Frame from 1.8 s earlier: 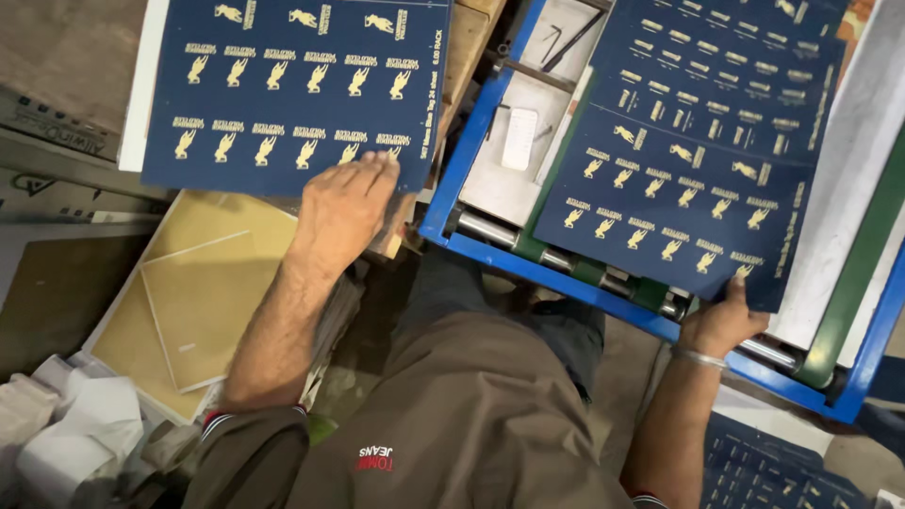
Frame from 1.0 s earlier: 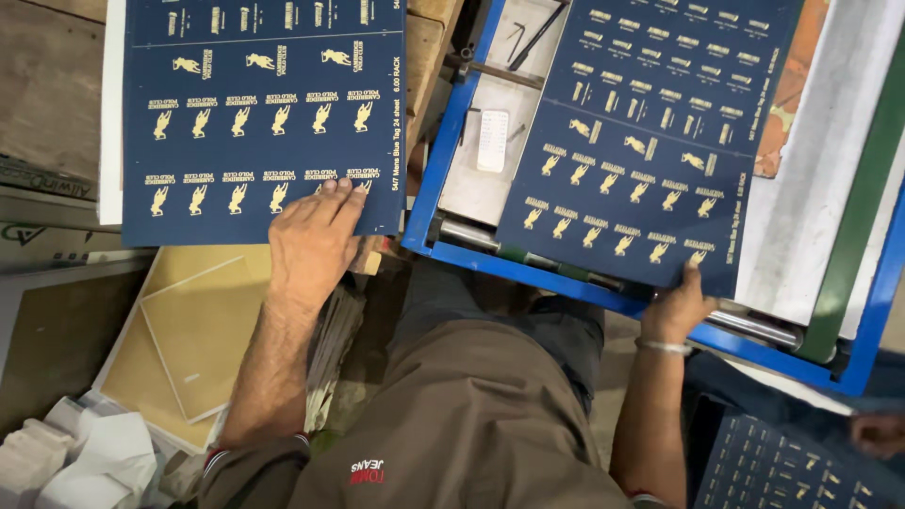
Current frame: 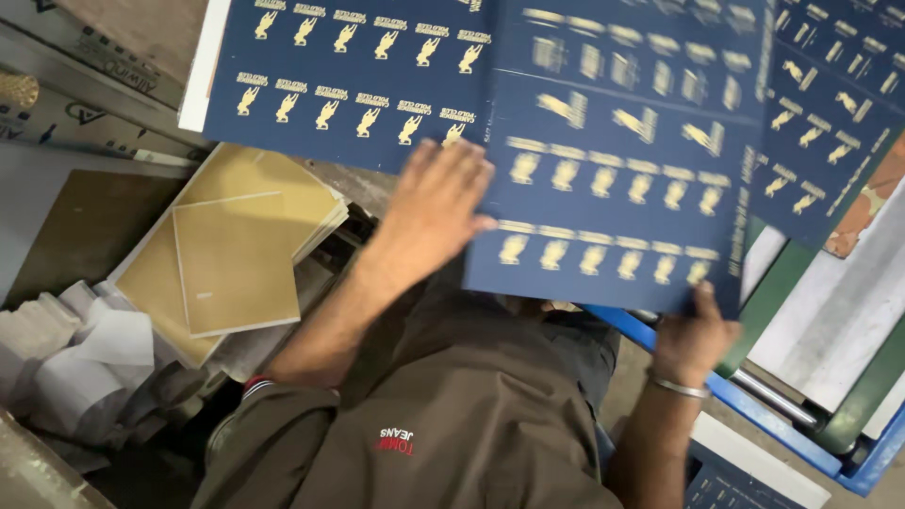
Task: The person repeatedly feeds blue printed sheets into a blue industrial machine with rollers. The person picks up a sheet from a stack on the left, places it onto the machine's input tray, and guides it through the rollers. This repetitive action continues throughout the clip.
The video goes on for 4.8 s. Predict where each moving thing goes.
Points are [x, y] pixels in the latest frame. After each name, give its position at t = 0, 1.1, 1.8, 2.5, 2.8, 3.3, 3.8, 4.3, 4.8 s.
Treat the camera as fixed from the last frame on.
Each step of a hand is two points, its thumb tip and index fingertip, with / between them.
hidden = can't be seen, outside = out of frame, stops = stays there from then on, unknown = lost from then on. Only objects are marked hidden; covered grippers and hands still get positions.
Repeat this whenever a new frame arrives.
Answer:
blue printed sheet: [625, 120] [725, 186] [869, 58] [869, 58] [869, 58] hidden hidden hidden hidden
blue printed sheet: [353, 59] [353, 59] [444, 77] [744, 181] [720, 202] [749, 192] [770, 123] [770, 123] hidden
brown sheet with white border: hidden hidden [367, 50] [367, 50] [367, 50] [367, 50] [356, 64] [471, 111] [752, 174]
left hand: [489, 227]/[482, 166] [427, 200]/[447, 163] [506, 232]/[523, 194] [431, 180]/[442, 147] [440, 185]/[447, 154] [449, 183]/[441, 142] [407, 154]/[422, 118] [550, 279]/[561, 229] [448, 180]/[434, 115]
right hand: [702, 282]/[710, 267] [735, 347]/[746, 344] [607, 283]/[597, 259] [762, 337]/[779, 339] [713, 372]/[727, 364] [730, 350]/[741, 344] [660, 296]/[650, 282] [596, 236]/[601, 210] [766, 343]/[780, 333]

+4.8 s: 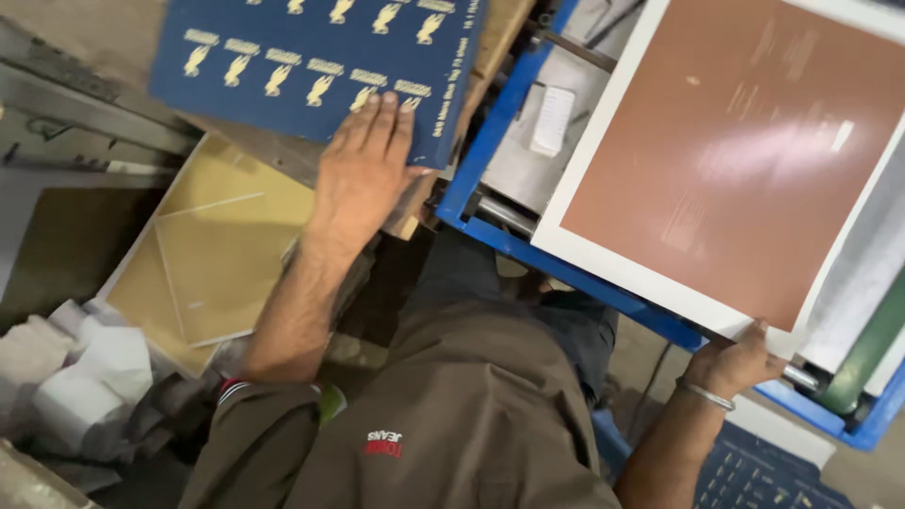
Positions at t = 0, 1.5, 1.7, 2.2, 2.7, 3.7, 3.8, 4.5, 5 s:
brown sheet with white border: [735, 148] [820, 115] outside outside outside hidden hidden hidden hidden
blue printed sheet: [322, 49] [348, 12] [355, 14] [621, 113] [752, 184] [825, 96] [883, 56] stops
blue printed sheet: hidden hidden hidden [339, 13] [339, 13] [326, 12] [326, 16] [677, 114] [706, 181]
left hand: [424, 173]/[403, 107] [360, 169]/[377, 121] [370, 163]/[383, 130] [487, 228]/[471, 151] [395, 179]/[399, 119] [337, 137]/[347, 101] [346, 145]/[355, 119] [417, 164]/[402, 100] [399, 173]/[404, 129]
right hand: [760, 318]/[774, 307] [770, 276]/[766, 267] [708, 270]/[703, 260] [675, 251]/[694, 234] [711, 349]/[729, 338] [716, 273]/[715, 263] [696, 268]/[697, 257] [746, 279]/[760, 267] [718, 349]/[729, 339]

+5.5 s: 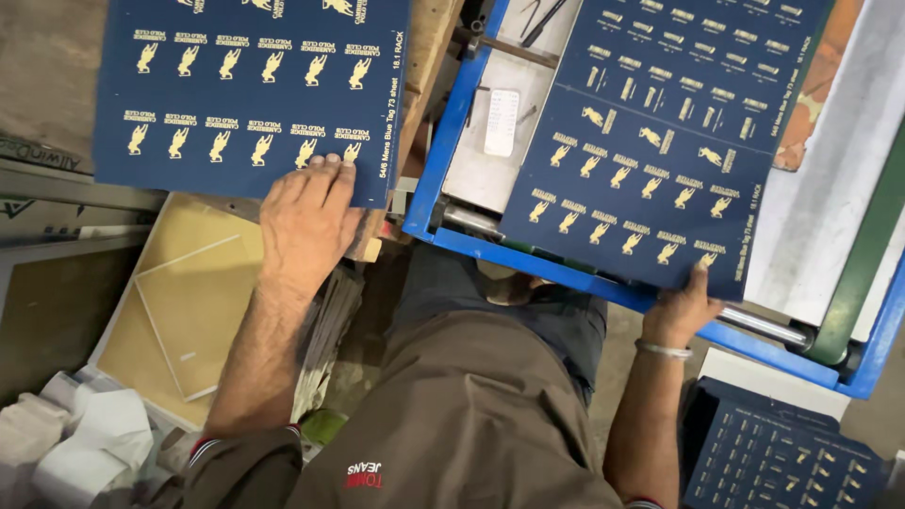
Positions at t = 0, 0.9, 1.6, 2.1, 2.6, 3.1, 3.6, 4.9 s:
blue printed sheet: [659, 124] [690, 36] [690, 36] hidden hidden hidden hidden hidden
blue printed sheet: [252, 78] [514, 116] [639, 163] [653, 139] [724, 62] [724, 62] [724, 62] hidden
blue printed sheet: hidden [261, 85] [261, 85] [261, 85] [289, 35] [448, 69] [690, 118] [696, 51]
left hand: [354, 206]/[347, 164] [434, 229]/[404, 158] [377, 197]/[370, 171] [385, 218]/[367, 164] [349, 206]/[359, 164] [522, 296]/[525, 234] [376, 183]/[378, 146] [365, 221]/[368, 172]
right hand: [698, 261]/[707, 256] [651, 230]/[667, 203] [677, 323]/[691, 314] [693, 285]/[708, 288] [636, 264]/[630, 253] [548, 238]/[544, 229] [745, 267]/[760, 257] [690, 238]/[687, 231]

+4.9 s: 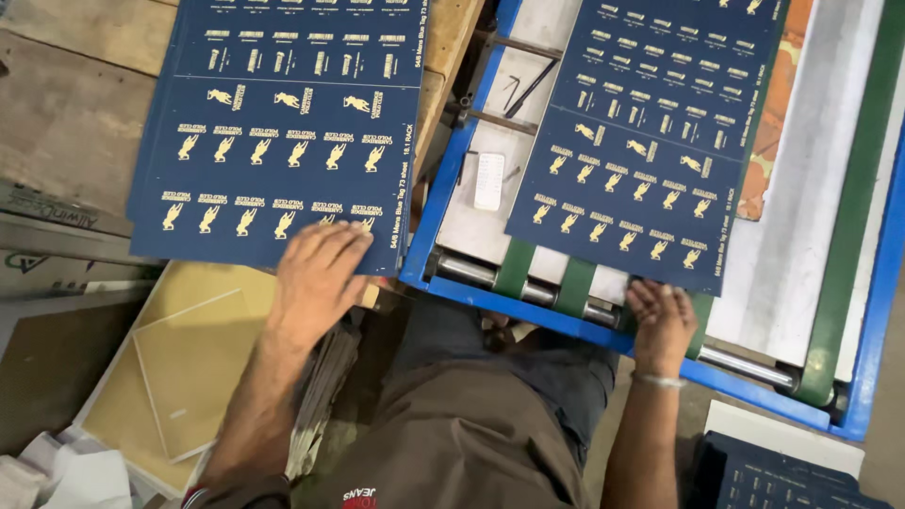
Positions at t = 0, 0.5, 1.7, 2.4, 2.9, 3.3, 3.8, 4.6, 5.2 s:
blue printed sheet: [648, 130] [673, 63] [673, 63] hidden hidden hidden hidden hidden hidden
blue printed sheet: [290, 102] [285, 99] [629, 203] [622, 94] [622, 94] [622, 94] [622, 94] hidden hidden
blue printed sheet: hidden hidden [284, 102] [267, 119] [403, 122] [635, 146] [610, 205] [803, 93] [803, 93]
blue printed sheet: hidden hidden hidden hidden [273, 118] [273, 118] [273, 118] [296, 86] [473, 120]
left hand: [360, 275]/[363, 231] [318, 245]/[322, 215] [362, 267]/[362, 232] [323, 262]/[329, 223] [475, 319]/[471, 266] [369, 245]/[363, 206] [359, 266]/[363, 230] [321, 265]/[330, 223] [460, 302]/[454, 253]
right hand: [667, 287]/[665, 280] [567, 294]/[558, 275] [679, 354]/[689, 343] [618, 277]/[611, 266] [550, 270]/[545, 255] [717, 295]/[725, 286] [674, 366]/[686, 356] [595, 294]/[587, 281] [565, 261]/[555, 259]

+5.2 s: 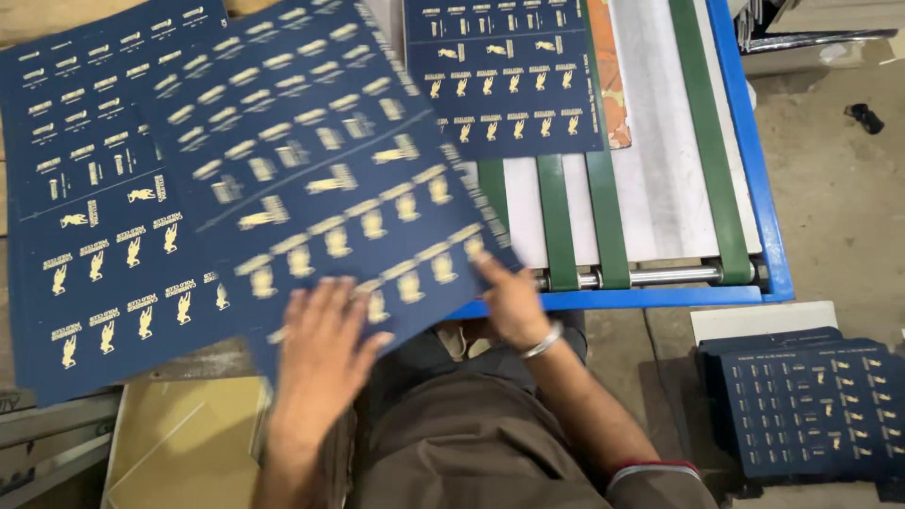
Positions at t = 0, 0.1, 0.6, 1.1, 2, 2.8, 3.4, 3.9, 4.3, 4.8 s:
blue printed sheet: [322, 167] [372, 167] [525, 174] [507, 162] [411, 83] [411, 83] hidden hidden hidden hidden
blue printed sheet: [120, 184] [120, 184] [120, 184] [115, 230] [230, 211] [514, 180] [495, 147] [463, 101] stops
blue printed sheet: hidden hidden hidden hidden [151, 234] [151, 234] [151, 234] [174, 216] [344, 174] [538, 147]
left hand: [384, 334]/[361, 291] [329, 324]/[303, 284] [275, 326]/[267, 293] [250, 300]/[242, 293] [430, 325]/[404, 275] [291, 314]/[281, 282] [291, 327]/[282, 289] [279, 322]/[257, 285] [405, 332]/[379, 281] [283, 305]/[271, 276]
right hand: [478, 255]/[472, 256] [525, 243]/[523, 233] [622, 289]/[634, 275] [610, 262]/[619, 253] [427, 296]/[413, 278] [623, 295]/[627, 288] [599, 246]/[604, 248] [497, 275]/[485, 262] [492, 262]/[491, 247] [640, 252]/[646, 236]

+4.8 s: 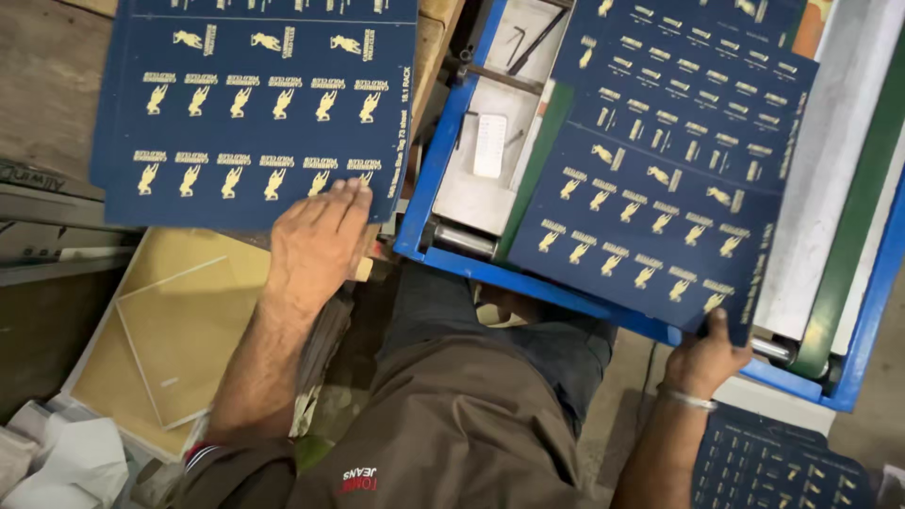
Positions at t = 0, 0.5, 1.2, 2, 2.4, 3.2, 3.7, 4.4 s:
blue printed sheet: [665, 158] [621, 192] [654, 111] [654, 111] [654, 111] hidden hidden hidden
blue printed sheet: [262, 85] [262, 85] [267, 71] [652, 127] [640, 186] [647, 130] [671, 83] [671, 83]
blue printed sheet: hidden hidden hidden [260, 80] [260, 80] [260, 80] [400, 88] [664, 149]
left hand: [363, 221]/[363, 187] [371, 241]/[362, 203] [318, 209]/[319, 182] [361, 216]/[363, 174] [368, 233]/[369, 190] [360, 245]/[365, 197] [484, 277]/[485, 230] [369, 227]/[374, 177]
right hand: [720, 309]/[733, 296] [671, 346]/[688, 333] [588, 280]/[577, 263] [723, 288]/[740, 274] [689, 340]/[699, 331] [645, 282]/[640, 278] [520, 274]/[511, 241] [717, 299]/[729, 289]

